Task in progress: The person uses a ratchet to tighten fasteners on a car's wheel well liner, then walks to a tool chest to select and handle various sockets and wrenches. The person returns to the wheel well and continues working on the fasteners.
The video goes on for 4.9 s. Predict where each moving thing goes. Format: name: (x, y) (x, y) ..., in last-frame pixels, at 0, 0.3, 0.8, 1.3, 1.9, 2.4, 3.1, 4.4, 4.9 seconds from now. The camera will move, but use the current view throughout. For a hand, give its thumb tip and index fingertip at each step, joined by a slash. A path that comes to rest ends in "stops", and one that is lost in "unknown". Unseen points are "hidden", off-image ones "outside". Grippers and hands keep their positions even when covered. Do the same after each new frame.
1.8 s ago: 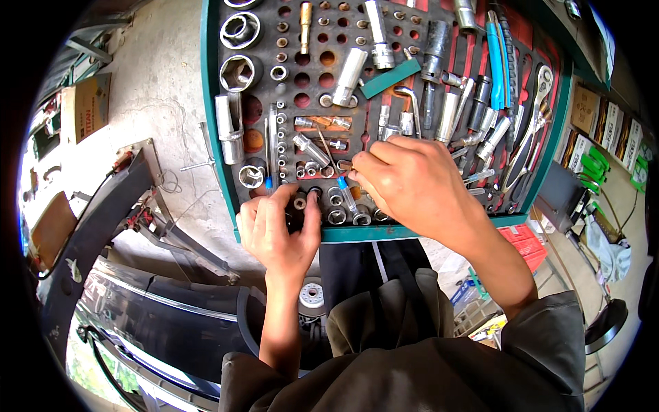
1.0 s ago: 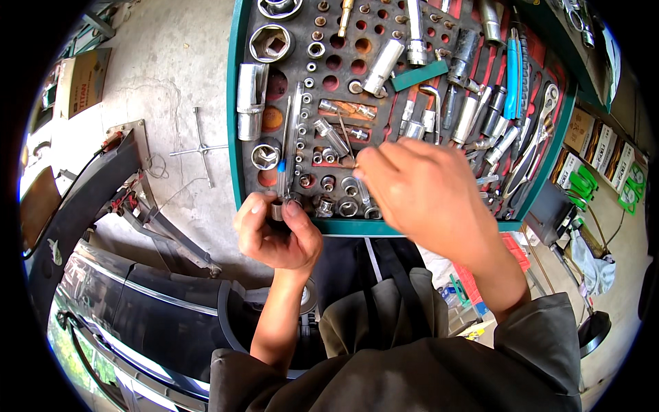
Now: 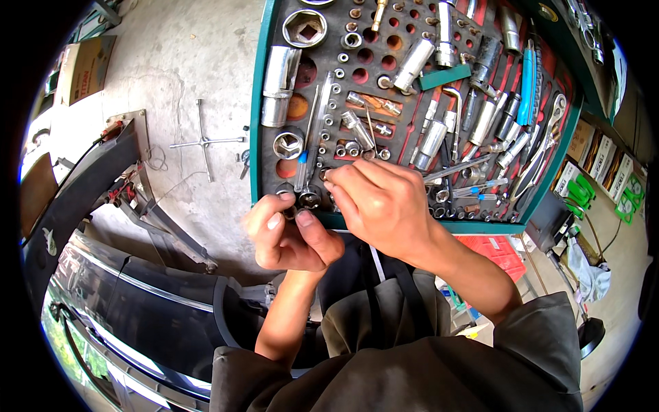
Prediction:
green tool chest drawer: (404, 113) (404, 113) (404, 113) (404, 113) (404, 113) (438, 59) (400, 72) hidden hidden
short chrome socket: (289, 213) (313, 197) (328, 196) (332, 194) hidden hidden hidden hidden hidden
small slim metal bit: (325, 176) (327, 186) (366, 194) (403, 202) (387, 236) (458, 306) (556, 270) (426, 354) (445, 352)
left hand: (302, 210)/(271, 216) (300, 201)/(283, 209) (296, 205)/(265, 208) (301, 258)/(254, 230) (318, 220)/(272, 187) (337, 84)/(302, 47) (366, 141)/(367, 136) (490, 251)/(486, 238) unknown
right hand: (340, 186)/(342, 183) (342, 187)/(346, 188) (338, 180)/(345, 179) (415, 200)/(417, 209) (400, 241)/(400, 240) (469, 313)/(463, 301) (561, 275)/(557, 270) (425, 356)/(426, 353) (443, 354)/(443, 352)

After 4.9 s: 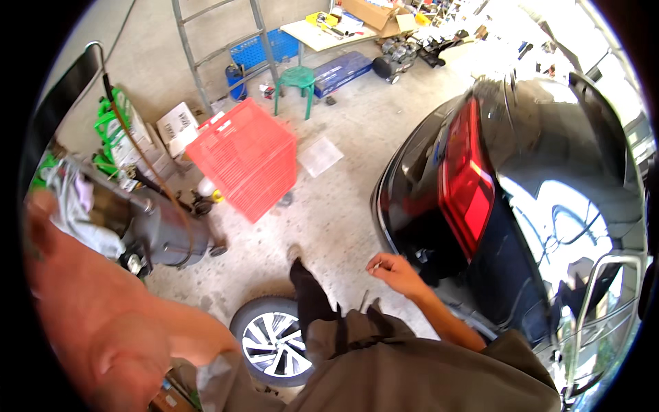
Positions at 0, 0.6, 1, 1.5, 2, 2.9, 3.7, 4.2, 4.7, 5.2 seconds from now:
right hand: (378, 272)/(375, 271) (348, 158)/(350, 163) (371, 83)/(374, 89) (402, 42)/(405, 48) (450, 44)/(451, 49) (497, 91)/(495, 96) (533, 151)/(531, 151) (549, 187)/(547, 187) (575, 217)/(573, 219) (579, 236)/(577, 239)

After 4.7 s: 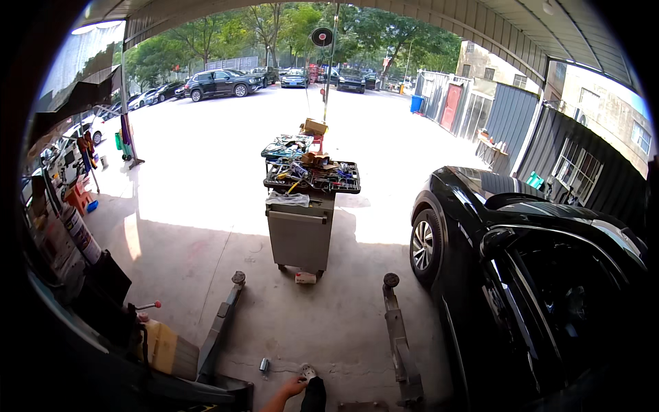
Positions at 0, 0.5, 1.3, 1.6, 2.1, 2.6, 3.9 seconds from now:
small slim metal bit: hidden hidden (267, 200) (277, 183) (283, 182) stops
left hand: (314, 384)/(311, 380) (245, 314)/(240, 315) (196, 260)/(194, 266) (203, 170)/(203, 172) (202, 202)/(200, 207) (242, 139)/(244, 140) (258, 155)/(259, 158)
right hand: (388, 391)/(390, 388) (380, 323)/(386, 322) (270, 197)/(268, 200) (278, 181)/(278, 183) (287, 181)/(288, 182) stops

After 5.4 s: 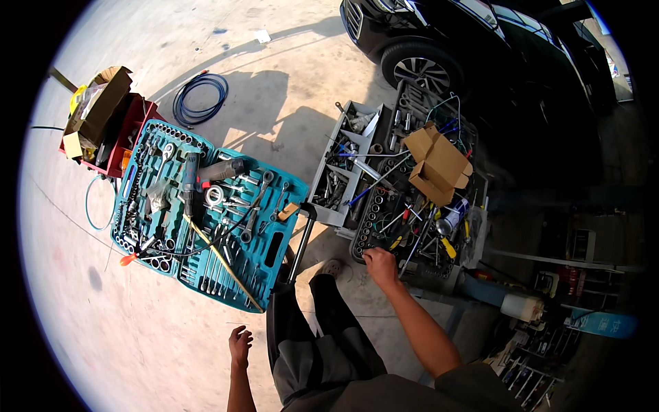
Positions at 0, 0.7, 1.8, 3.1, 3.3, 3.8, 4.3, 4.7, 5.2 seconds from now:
small slim metal bit: hidden hidden (511, 355) hidden hidden hidden hidden hidden (257, 292)
left hand: (247, 332)/(245, 326) (247, 313)/(250, 309) (507, 356)/(521, 341) (501, 338)/(500, 328) (498, 343)/(498, 331) (452, 370)/(460, 353) (362, 406)/(356, 400) (291, 390)/(285, 383) (250, 357)/(250, 348)
right hand: (364, 256)/(365, 252) (362, 256)/(367, 255) (508, 356)/(513, 349) (500, 334)/(499, 329) (498, 338)/(497, 334) (459, 363)/(458, 358) (361, 411)/(361, 402) (285, 374)/(289, 365) (251, 285)/(262, 280)

